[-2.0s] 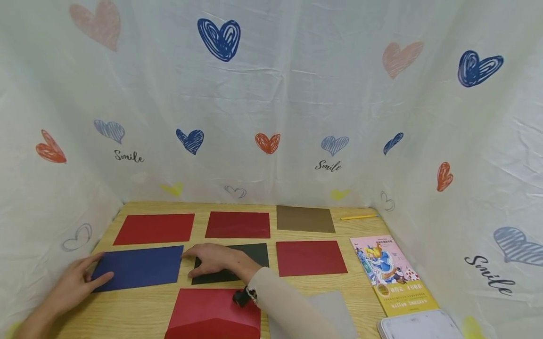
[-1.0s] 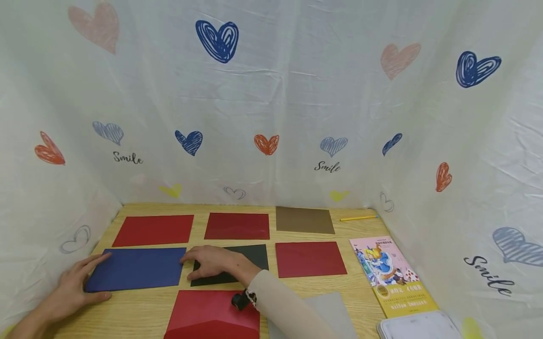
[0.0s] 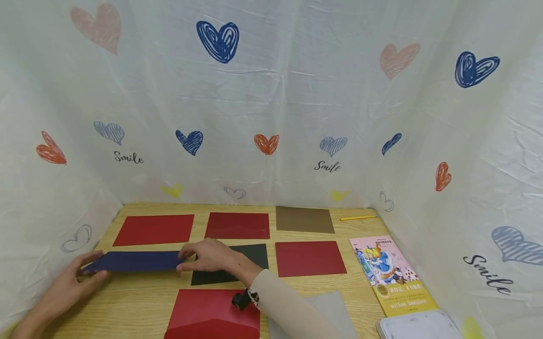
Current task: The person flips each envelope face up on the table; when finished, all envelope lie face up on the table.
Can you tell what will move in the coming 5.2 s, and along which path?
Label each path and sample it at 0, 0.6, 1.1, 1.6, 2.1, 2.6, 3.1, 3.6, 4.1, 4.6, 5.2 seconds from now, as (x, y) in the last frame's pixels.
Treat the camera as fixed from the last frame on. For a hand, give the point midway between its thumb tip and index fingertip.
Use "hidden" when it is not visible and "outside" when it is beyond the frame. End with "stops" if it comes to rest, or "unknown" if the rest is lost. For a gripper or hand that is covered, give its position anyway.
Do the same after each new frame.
blue envelope: (136, 261) (135, 256) (142, 265) (143, 271) (145, 276) stops
left hand: (96, 265) (87, 266) (93, 266) (99, 268) (104, 273) (104, 273) (104, 269) (107, 250) (112, 243) stops
right hand: (173, 268) (173, 253) (179, 252) (180, 258) (181, 265) (181, 266) (180, 263) (184, 244) (183, 246) (183, 246) (184, 238)

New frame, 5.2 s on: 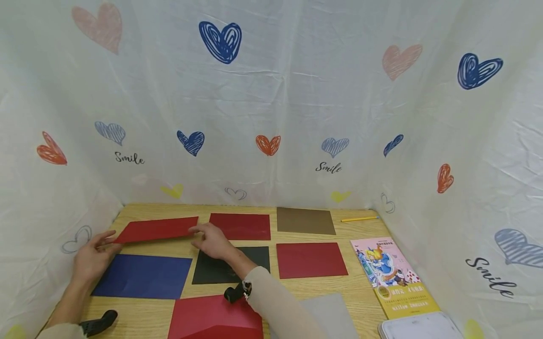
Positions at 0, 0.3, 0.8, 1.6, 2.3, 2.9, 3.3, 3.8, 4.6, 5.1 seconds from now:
left hand: (111, 241) (112, 239) (112, 233) (116, 231) (130, 234) (130, 237) (130, 239) (130, 239) (142, 229) (216, 218)
right hand: (184, 239) (189, 237) (191, 227) (194, 227) (194, 231) (194, 235) (194, 239) (194, 240) (201, 230) (265, 214)

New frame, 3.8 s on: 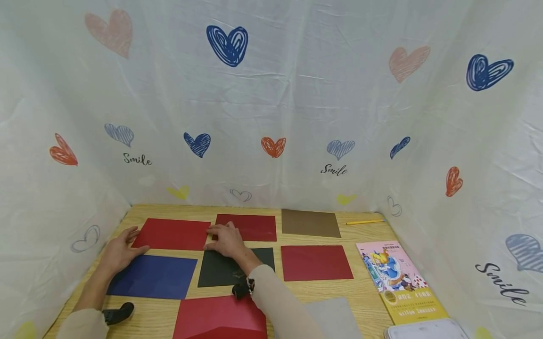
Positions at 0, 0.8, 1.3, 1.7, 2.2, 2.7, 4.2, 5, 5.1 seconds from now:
left hand: (137, 239) (148, 229) (221, 219) (262, 225) (280, 230) (282, 233) (282, 233) (280, 223) (280, 222)
right hand: (199, 241) (206, 231) (270, 216) (318, 221) (332, 231) (335, 233) (338, 227) (341, 212) (341, 211)

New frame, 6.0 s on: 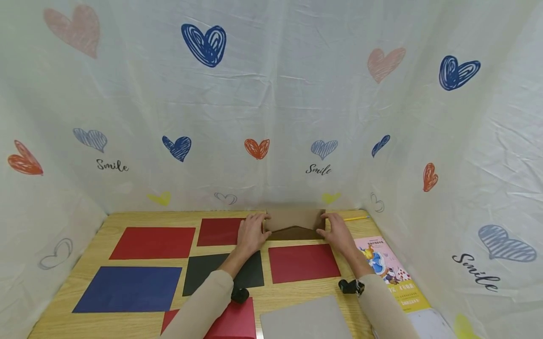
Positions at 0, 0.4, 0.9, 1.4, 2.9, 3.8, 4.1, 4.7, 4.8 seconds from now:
crimson envelope: (303, 263) (303, 263) (303, 263) (303, 263) (303, 263) (303, 260) (302, 254) (301, 245) (301, 250)
left hand: (269, 226) (269, 229) (268, 233) (268, 232) (275, 268) (273, 261) (270, 256) (269, 248) (269, 247)
right hand: (319, 225) (318, 227) (317, 232) (317, 232) (324, 266) (332, 262) (338, 259) (335, 247) (334, 245)

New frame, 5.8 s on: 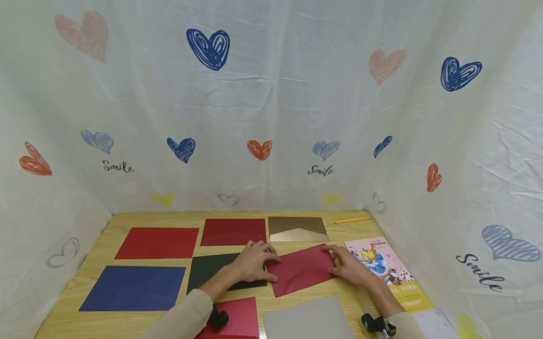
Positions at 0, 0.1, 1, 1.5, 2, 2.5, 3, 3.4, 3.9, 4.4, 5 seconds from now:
light gray envelope: (308, 323) (308, 323) (308, 323) (308, 323) (306, 321) (305, 317) (304, 317) (305, 316) (306, 313) (306, 307) (308, 298)
left hand: (277, 272) (276, 272) (277, 274) (279, 303) (278, 323) (277, 316) (276, 319) (275, 313) (273, 307) (272, 302) (272, 302)
right hand: (323, 261) (323, 262) (327, 268) (328, 302) (327, 311) (327, 307) (326, 306) (328, 311) (336, 314) (335, 318) (340, 304)

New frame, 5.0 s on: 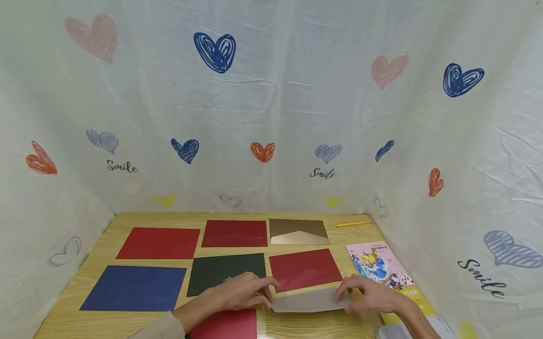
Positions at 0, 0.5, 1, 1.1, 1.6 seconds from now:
light gray envelope: (309, 300) (309, 300) (308, 315) (308, 317) hidden
right hand: (341, 307) (336, 285) (325, 298) (324, 300) unknown

